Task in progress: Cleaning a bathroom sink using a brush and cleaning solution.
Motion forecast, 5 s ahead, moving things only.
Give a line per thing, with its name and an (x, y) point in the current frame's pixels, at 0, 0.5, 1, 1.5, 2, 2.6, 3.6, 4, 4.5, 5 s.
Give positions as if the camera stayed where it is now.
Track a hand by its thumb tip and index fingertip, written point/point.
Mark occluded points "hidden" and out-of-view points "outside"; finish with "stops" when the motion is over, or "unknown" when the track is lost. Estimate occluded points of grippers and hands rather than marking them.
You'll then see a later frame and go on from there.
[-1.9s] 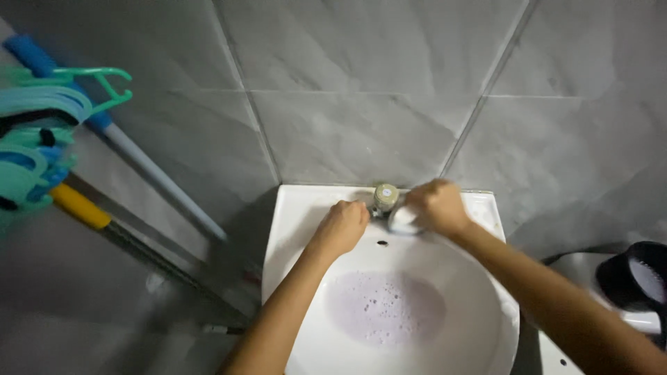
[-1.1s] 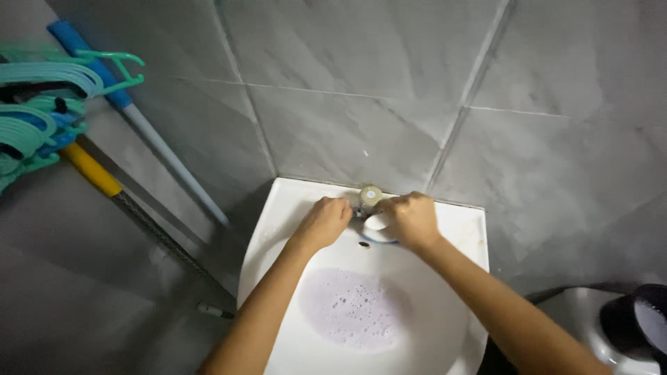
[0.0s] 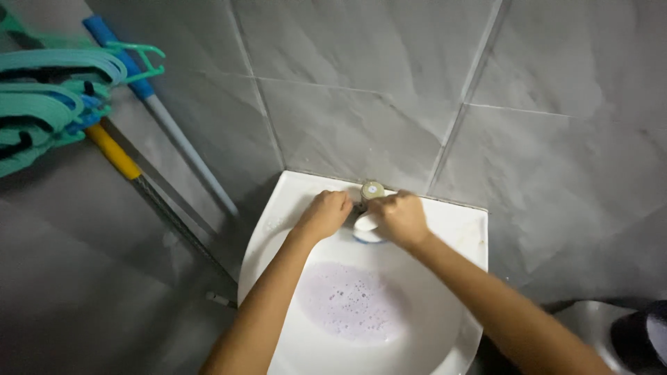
white scrub brush with blue bristles: (369, 228) (364, 229) (363, 233) (358, 232) (372, 227) (379, 227) (373, 226) (356, 234) (370, 228) (362, 231)
right hand: (374, 225)/(376, 213) (370, 222)/(373, 217) (371, 223)/(372, 216) (365, 221)/(360, 211) (379, 219)/(375, 209) (384, 218)/(383, 211) (379, 218)/(378, 211) (363, 230)/(359, 218) (373, 220)/(370, 210) (375, 226)/(371, 215)

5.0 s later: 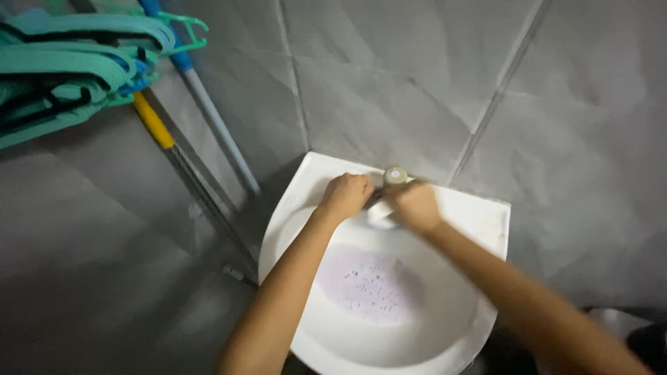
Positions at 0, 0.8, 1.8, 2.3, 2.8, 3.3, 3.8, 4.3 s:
white scrub brush with blue bristles: (382, 215) (375, 220) (362, 282) (424, 220) (406, 213) (413, 195) (494, 222) (483, 213)
left hand: (371, 184)/(364, 190) (371, 184)/(363, 191) (348, 268)/(355, 266) (399, 200)/(409, 199) (399, 177)/(410, 168) (396, 176)/(407, 165) (406, 190)/(404, 170) (400, 189)/(403, 164)
right hand: (395, 211)/(393, 199) (384, 211)/(386, 205) (366, 316)/(365, 267) (417, 233)/(444, 208) (390, 225)/(417, 214) (391, 210)/(423, 199) (477, 230)/(507, 219) (462, 217)/(491, 213)

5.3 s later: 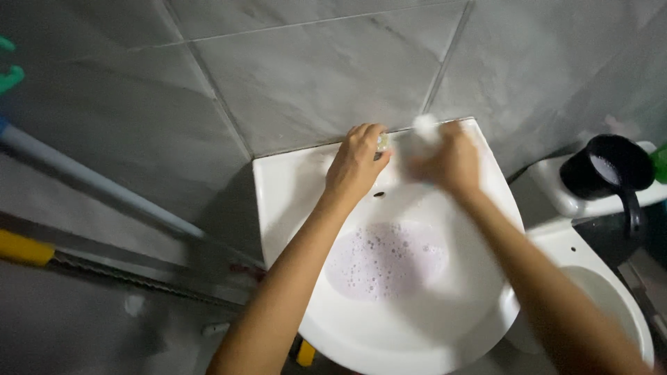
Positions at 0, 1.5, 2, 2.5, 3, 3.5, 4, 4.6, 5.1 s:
white scrub brush with blue bristles: (426, 141) (400, 152) (403, 186) (395, 172) (395, 171) (403, 172) (421, 163) (423, 149) (415, 145)
left hand: (391, 151)/(383, 129) (388, 149)/(377, 127) (381, 139)/(376, 126) (359, 134)/(367, 115) (358, 130)/(362, 110) (347, 135)/(355, 115) (349, 136)/(357, 131) (356, 131)/(359, 129) (357, 128)/(359, 132)
right hand: (415, 160)/(439, 143) (388, 171)/(409, 145) (406, 204)/(407, 168) (408, 192)/(403, 158) (405, 189)/(397, 156) (415, 192)/(404, 160) (435, 183)/(415, 151) (436, 149)/(425, 145) (405, 150)/(403, 145)

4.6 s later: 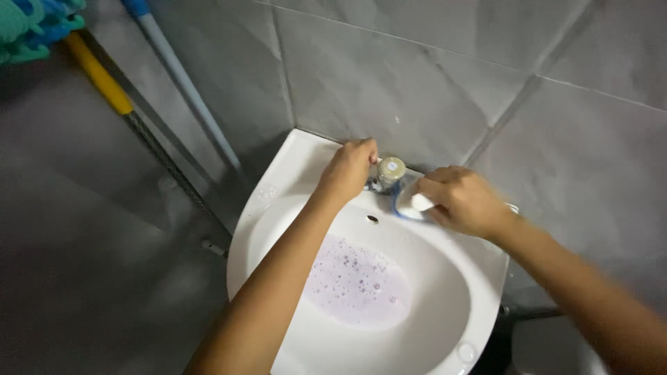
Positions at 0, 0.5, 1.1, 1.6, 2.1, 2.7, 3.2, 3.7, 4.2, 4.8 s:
white scrub brush with blue bristles: (415, 201) (412, 195) (337, 297) (392, 208) (422, 213) (411, 211) (449, 237) hidden hidden (516, 277)
left hand: (368, 154)/(371, 154) (369, 151)/(370, 157) (369, 151)/(373, 154) (370, 155)/(372, 159) (364, 154)/(370, 160) (362, 156)/(368, 160) (363, 158)/(369, 163) (468, 205)/(466, 172) (455, 198)/(453, 199) (508, 248)/(499, 258)
right hand: (427, 208)/(417, 198) (402, 195)/(401, 188) (358, 263)/(363, 260) (387, 207)/(399, 199) (413, 200)/(426, 192) (405, 206)/(417, 196) (444, 223)/(456, 219) (421, 186)/(434, 184) (445, 213)/(453, 216) (505, 286)/(506, 260)

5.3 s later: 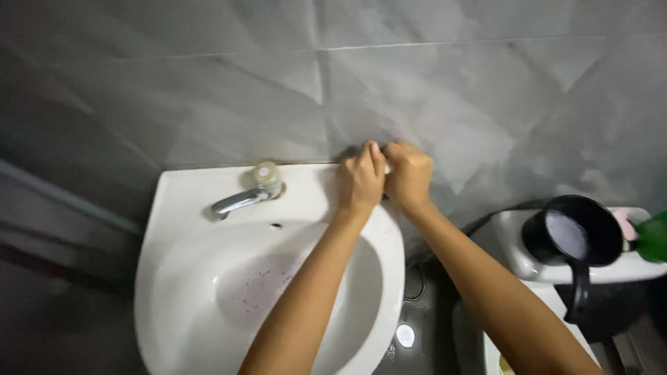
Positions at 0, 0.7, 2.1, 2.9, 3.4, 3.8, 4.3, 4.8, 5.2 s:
white scrub brush with blue bristles: (385, 187) (385, 184) hidden hidden hidden (397, 209) (355, 208) (314, 208) hidden
left hand: (376, 145)/(376, 155) (379, 142)/(375, 161) (366, 164)/(361, 183) (371, 193)/(366, 207) (336, 157)/(334, 171) (394, 171)/(386, 188) (395, 195)/(386, 213) (300, 182)/(300, 194) (347, 180)/(343, 193)
right hand: (384, 156)/(388, 163) (378, 145)/(390, 157) (365, 168)/(376, 177) (366, 197)/(377, 203) (334, 159)/(347, 167) (394, 174)/(402, 180) (395, 205)/(405, 205) (298, 183)/(310, 185) (342, 183)/(356, 184)

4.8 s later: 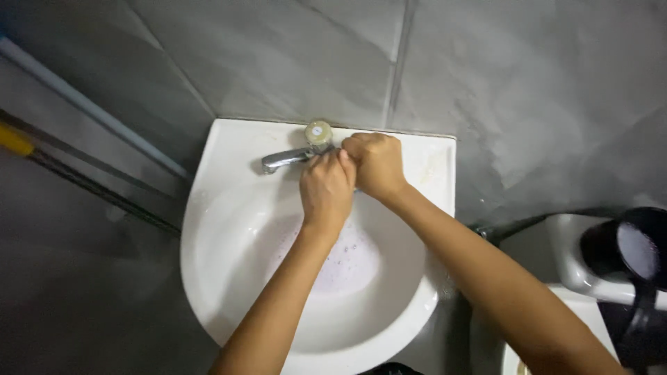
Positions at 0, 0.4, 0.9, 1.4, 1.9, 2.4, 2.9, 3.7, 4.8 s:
white scrub brush with blue bristles: (356, 183) hidden hidden hidden (404, 170) (363, 146) (354, 139) (393, 174) (377, 183)
left hand: (346, 154)/(343, 167) (395, 158)/(388, 172) (423, 171)/(411, 185) (413, 158)/(407, 165) (340, 121)/(322, 102) (309, 119)/(307, 142) (311, 122)/(310, 151) (309, 121)/(308, 149) (276, 140)/(280, 127)
right hand: (343, 155)/(356, 159) (389, 161)/(403, 164) (407, 172)/(420, 175) (409, 153)/(414, 155) (398, 196)/(399, 153) (357, 175)/(370, 136) (346, 163)/(365, 128) (391, 194)/(401, 156) (372, 204)/(391, 165)

